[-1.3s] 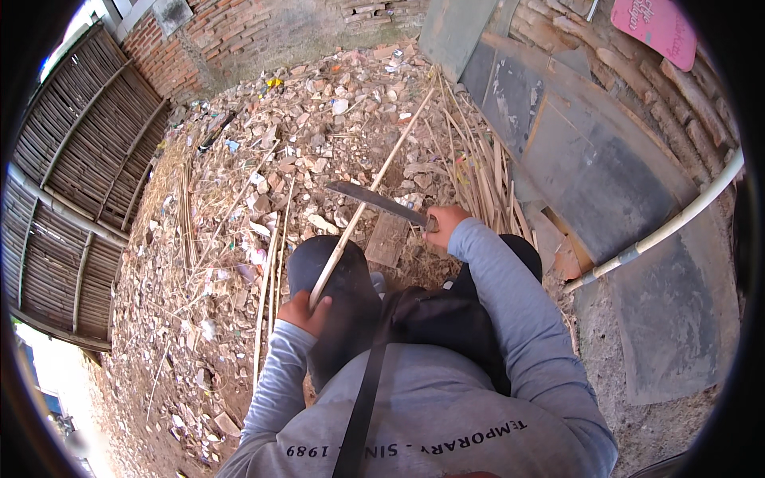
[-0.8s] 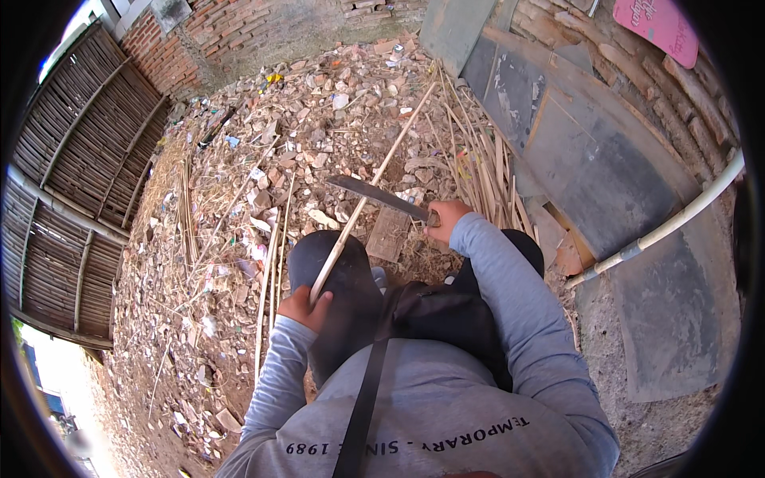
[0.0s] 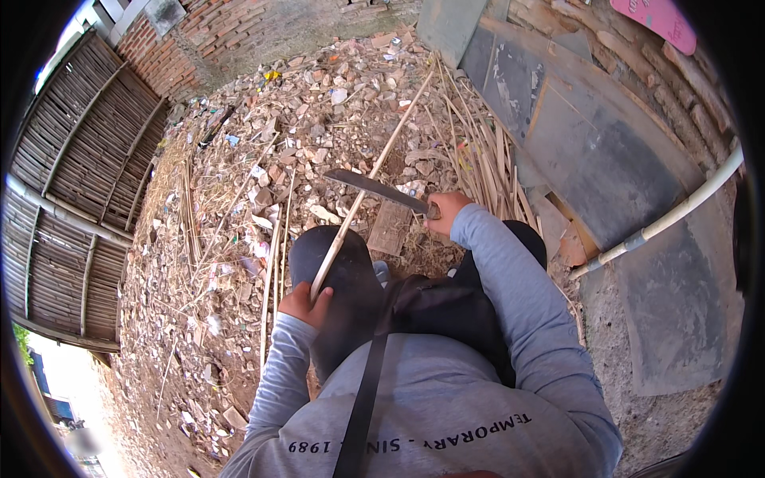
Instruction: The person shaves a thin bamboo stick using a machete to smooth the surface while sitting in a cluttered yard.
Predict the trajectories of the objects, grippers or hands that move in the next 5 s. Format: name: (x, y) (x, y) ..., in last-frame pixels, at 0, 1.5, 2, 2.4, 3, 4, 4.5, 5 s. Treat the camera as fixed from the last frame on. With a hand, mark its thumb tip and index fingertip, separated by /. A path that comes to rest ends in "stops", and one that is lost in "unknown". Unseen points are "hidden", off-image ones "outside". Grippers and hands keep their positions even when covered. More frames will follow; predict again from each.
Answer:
machete with dark blade: (382, 190) (380, 198) (376, 203) (381, 196) (380, 197) (378, 196) (377, 204) (380, 198)

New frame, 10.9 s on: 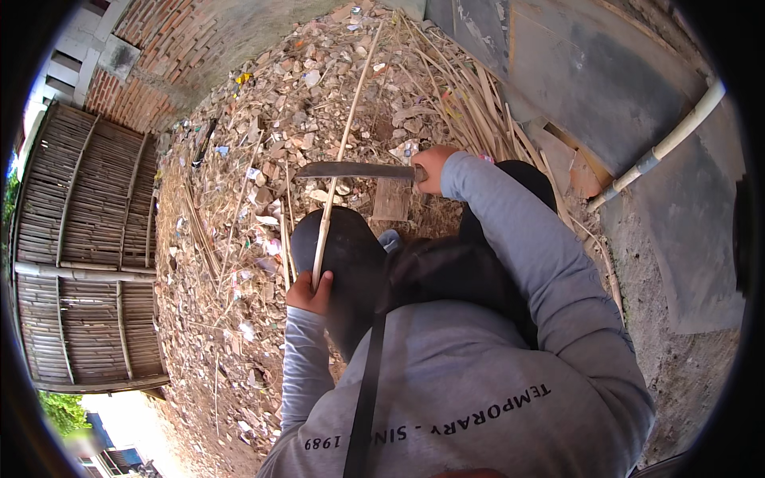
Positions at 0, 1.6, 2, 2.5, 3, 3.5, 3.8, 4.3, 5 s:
machete with dark blade: (361, 170) (373, 150) (366, 167) (373, 149) (369, 152) (372, 152) (366, 179) (368, 166) (367, 171)
right hand: (419, 189)/(418, 172) (427, 169)/(428, 159) (425, 180)/(426, 170) (429, 171)/(429, 159) (426, 173)/(424, 161) (427, 174)/(426, 164) (425, 192)/(423, 180) (425, 183)/(423, 169) (429, 174)/(428, 165)

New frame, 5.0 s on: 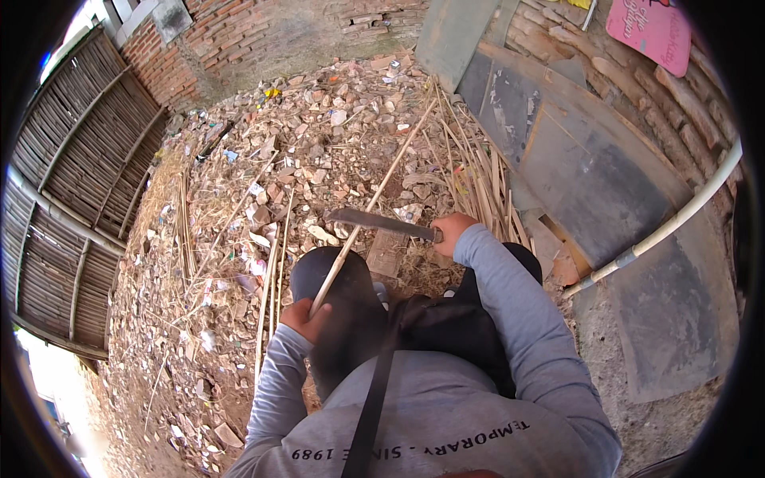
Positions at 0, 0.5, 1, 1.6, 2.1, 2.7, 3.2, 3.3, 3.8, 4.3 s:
machete with dark blade: (384, 222) (403, 203) (393, 206) (378, 233) (377, 232) (379, 233) (381, 229) (384, 221) (388, 215) (387, 215)
long thin bamboo stick: (369, 207) (377, 207) (377, 215) (375, 225) (374, 225) (370, 224) (371, 223) (371, 221) stops
right hand: (439, 240)/(439, 232) (446, 236)/(449, 226) (438, 232)/(445, 218) (430, 250)/(430, 234) (427, 255)/(429, 244) (430, 253)/(433, 240) (430, 252)/(433, 240) (431, 247)/(435, 237) stops

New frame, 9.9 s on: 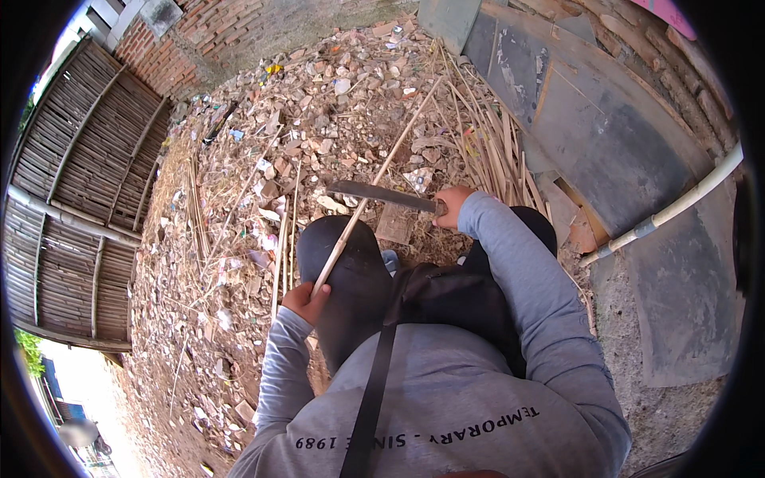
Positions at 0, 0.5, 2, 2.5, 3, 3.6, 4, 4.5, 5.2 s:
machete with dark blade: (386, 195) (388, 193) (389, 188) (388, 189) (386, 189) (384, 189) (388, 190) (381, 203) (395, 180)
right hand: (436, 223)/(440, 209) (436, 218)/(444, 205) (437, 213)/(441, 200) (437, 215)/(441, 200) (436, 216)/(442, 201) (435, 217)/(440, 201) (438, 210)/(443, 197) (437, 218)/(439, 205) (442, 208)/(445, 195)

